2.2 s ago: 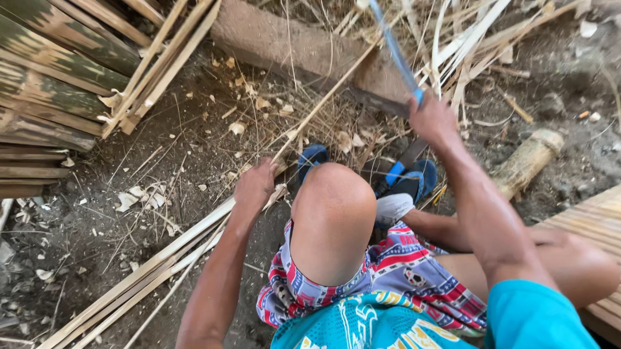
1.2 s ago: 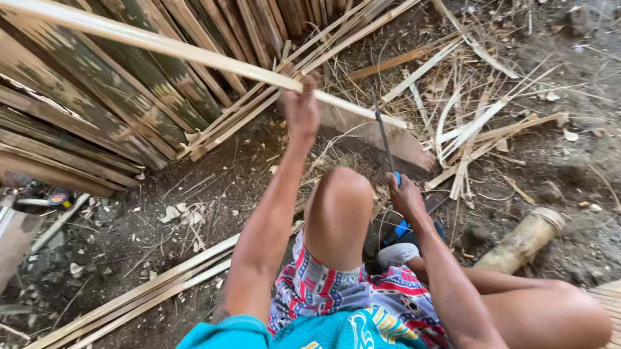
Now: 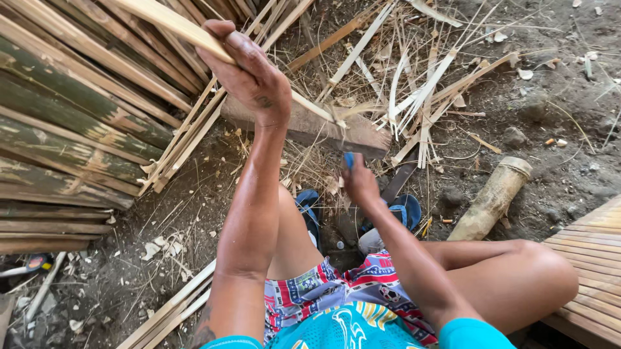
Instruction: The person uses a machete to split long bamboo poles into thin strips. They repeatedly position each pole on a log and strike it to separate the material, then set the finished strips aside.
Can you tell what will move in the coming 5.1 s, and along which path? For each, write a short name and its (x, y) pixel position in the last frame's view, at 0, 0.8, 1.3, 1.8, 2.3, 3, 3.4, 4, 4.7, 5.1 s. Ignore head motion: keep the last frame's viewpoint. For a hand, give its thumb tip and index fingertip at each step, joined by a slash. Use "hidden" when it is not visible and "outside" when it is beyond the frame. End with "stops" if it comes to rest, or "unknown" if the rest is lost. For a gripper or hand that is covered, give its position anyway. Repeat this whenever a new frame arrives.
machete with blue handle: (342, 131) (312, 122) (335, 138) (348, 135) (307, 96) (335, 142) (307, 97) (343, 118) (340, 125) (353, 126)
long bamboo strip: (209, 44) (186, 52) (182, 57) (176, 55) (224, 24) (190, 21) (213, 23) (214, 41) (207, 45) (198, 42)
left hand: (232, 41)/(231, 26) (213, 46)/(220, 33) (198, 46)/(204, 29) (196, 60)/(180, 29) (212, 18)/(236, 5) (196, 20)/(227, 18) (186, 36)/(241, 42) (187, 32)/(206, 22) (223, 45)/(240, 38) (210, 44)/(224, 34)
right hand: (346, 164)/(352, 159) (334, 167)/(339, 156) (338, 158)/(346, 152) (351, 166)/(362, 163) (340, 170)/(332, 174) (339, 158)/(339, 167) (339, 173)/(339, 180) (356, 159)/(355, 177) (350, 155)/(350, 172) (363, 156)/(359, 175)

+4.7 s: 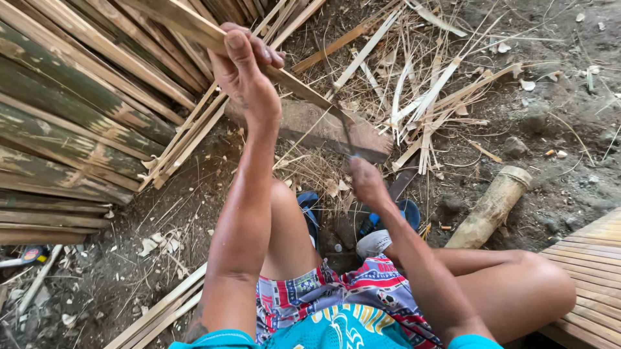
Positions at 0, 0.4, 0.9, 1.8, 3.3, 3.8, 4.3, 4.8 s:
machete with blue handle: (344, 126) (358, 128) (350, 114) (362, 138) (237, 198) (255, 177) (280, 164) (290, 159)
long bamboo strip: (218, 41) (208, 37) (235, 34) (183, 133) outside (136, 345) (166, 335) (166, 335)
bunch of bamboo shavings: (318, 174) (318, 174) (318, 174) (318, 174) (318, 174) (318, 174) (318, 174) (245, 155)
left hand: (234, 41)/(251, 34) (220, 39)/(235, 29) (244, 34)/(265, 40) (302, 126)/(296, 124) (224, 265)/(230, 263) (227, 242)/(233, 242) (258, 192)/(224, 172) (259, 160)/(251, 148)
right hand: (354, 157)/(353, 174) (366, 158)/(360, 177) (363, 161)/(360, 177) (372, 170)/(372, 185) (268, 206)/(278, 197) (283, 199)/(296, 193) (294, 191)/(309, 189) (307, 193)/(320, 196)

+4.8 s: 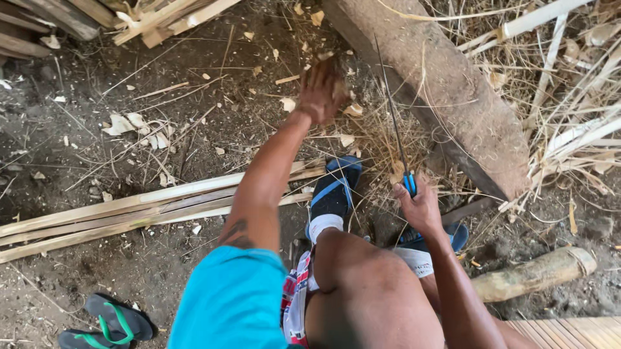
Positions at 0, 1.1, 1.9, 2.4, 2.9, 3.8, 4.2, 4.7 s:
machete with blue handle: (394, 121) (449, 216) (559, 198) (579, 260) (474, 196) (354, 42) (355, 33) (396, 171)
long bamboo strip: hidden hidden hidden hidden hidden outside outside (345, 12)
bunch of bamboo shavings: (378, 131) (414, 170) (459, 43) outside (596, 185) stops
left hand: (350, 94)/(343, 64) (419, 174)/(418, 146) (532, 131)/(581, 116) outside (405, 152)/(412, 130) outside outside (274, 93)/(259, 94)
right hand: (396, 185)/(404, 190) (437, 244)/(447, 249) (492, 254)/(481, 259) (529, 276)/(514, 274) (437, 237)/(436, 243) (357, 122)/(359, 125) (357, 115)/(356, 120) (389, 192)/(392, 194)

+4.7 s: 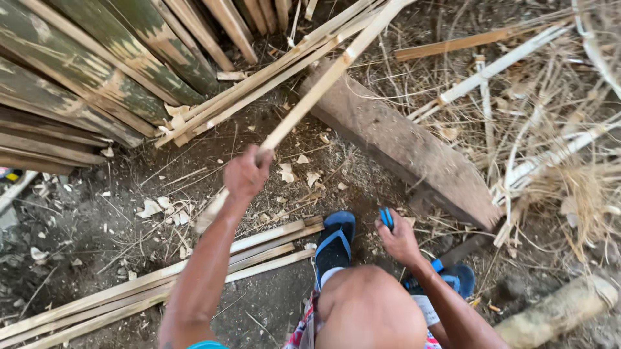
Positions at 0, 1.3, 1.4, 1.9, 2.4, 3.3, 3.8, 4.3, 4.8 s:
machete with blue handle: (380, 204) (468, 170) (459, 174) (454, 177) (441, 165) (463, 169) (491, 167) (467, 183) (373, 205)
long bamboo strip: (315, 92) (432, 178) (425, 182) (428, 184) (422, 181) (414, 189) (385, 208) (370, 223) (352, 224)
left hand: (272, 150)/(262, 154) (338, 238)/(336, 249) (336, 237)/(333, 250) (337, 239)/(331, 252) (354, 220)/(349, 234) (324, 239)/(315, 250) (315, 246)/(309, 232) (324, 246)/(310, 238) (375, 226)/(369, 224)
right hand: (378, 222)/(381, 225) (484, 222)/(500, 231) (476, 226)/(487, 231) (471, 227)/(485, 232) (450, 233)/(467, 233) (477, 221)/(492, 227) (501, 216)/(510, 222) (479, 231)/(496, 226) (439, 241)/(452, 240)

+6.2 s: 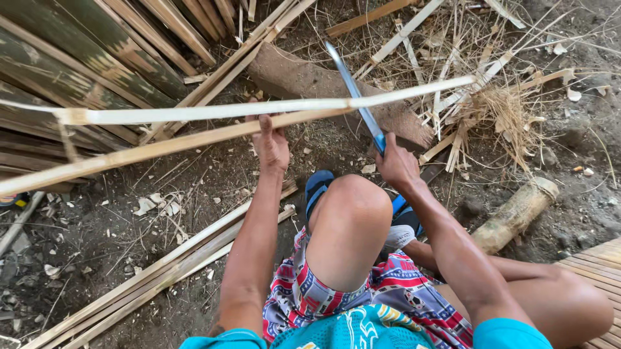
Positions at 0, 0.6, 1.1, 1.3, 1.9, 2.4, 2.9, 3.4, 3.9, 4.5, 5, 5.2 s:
machete with blue handle: (355, 97) (367, 118) (400, 105) (388, 101) (357, 115) (340, 150) (427, 104) (431, 98) (416, 109) (428, 117) (405, 109) (387, 119)
long bamboo strip: (223, 134) (267, 175) (278, 188) (282, 187) (278, 186) (273, 189) (284, 190) (319, 172) (341, 158) stops
thin pale bamboo offcut: (262, 108) (323, 134) (313, 165) (317, 164) (304, 175) (291, 167) (290, 170) (331, 140) (325, 158) (342, 127) (341, 124) (341, 122)
left hand: (268, 120)/(255, 102) (302, 167)/(295, 153) (284, 193)/(279, 186) (302, 193)/(294, 181) (292, 192)/(283, 188) (277, 196)/(270, 199) (282, 196)/(274, 188) (317, 178)/(305, 168) (278, 176)/(275, 176) (324, 148)/(323, 134) (340, 133)/(335, 131) (337, 131)/(332, 131)
right hand: (377, 153)/(389, 142) (387, 165)/(396, 154) (421, 144)/(439, 135) (400, 148)/(415, 148) (386, 156)/(400, 160) (387, 181)/(401, 177) (439, 142)/(457, 146) (431, 140)/(444, 149) (411, 149)/(410, 164) (419, 161)/(410, 173) (405, 160)/(398, 161) (387, 144)/(388, 156)

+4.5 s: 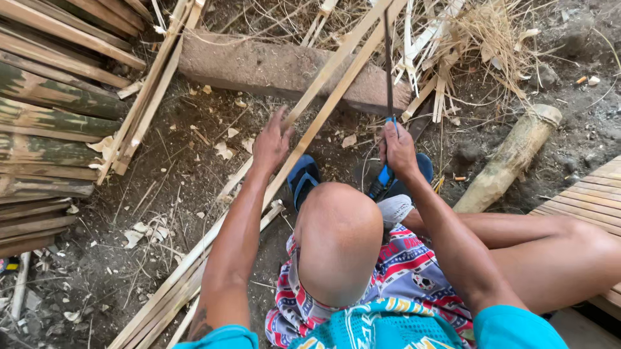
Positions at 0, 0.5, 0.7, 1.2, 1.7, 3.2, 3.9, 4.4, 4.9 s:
machete with blue handle: (389, 73) (357, 75) (345, 86) (373, 77) (374, 78) (303, 146) (306, 134) (330, 102) (297, 151)
long bamboo strip: (291, 163) (291, 163) (291, 163) (291, 163) (291, 154) (276, 172) (273, 171) (266, 182) (280, 171)
thin pale bamboo offcut: (306, 100) (304, 97) (304, 94) (315, 66) (349, 25) stops
left hand: (287, 133)/(283, 118) (299, 112)/(295, 111) (297, 111)/(292, 111) (307, 53)/(315, 49) (295, 147)/(288, 146) (282, 170)/(283, 176) (279, 168)/(278, 164) (273, 188)/(270, 178) (294, 156)/(288, 159)
right hand: (389, 126)/(383, 140) (368, 134)/(364, 135) (350, 116)/(355, 126) (378, 138)/(371, 155) (385, 141)/(393, 138) (367, 148)/(384, 143) (365, 158)/(379, 151) (385, 140)/(398, 134) (353, 170)/(370, 164)

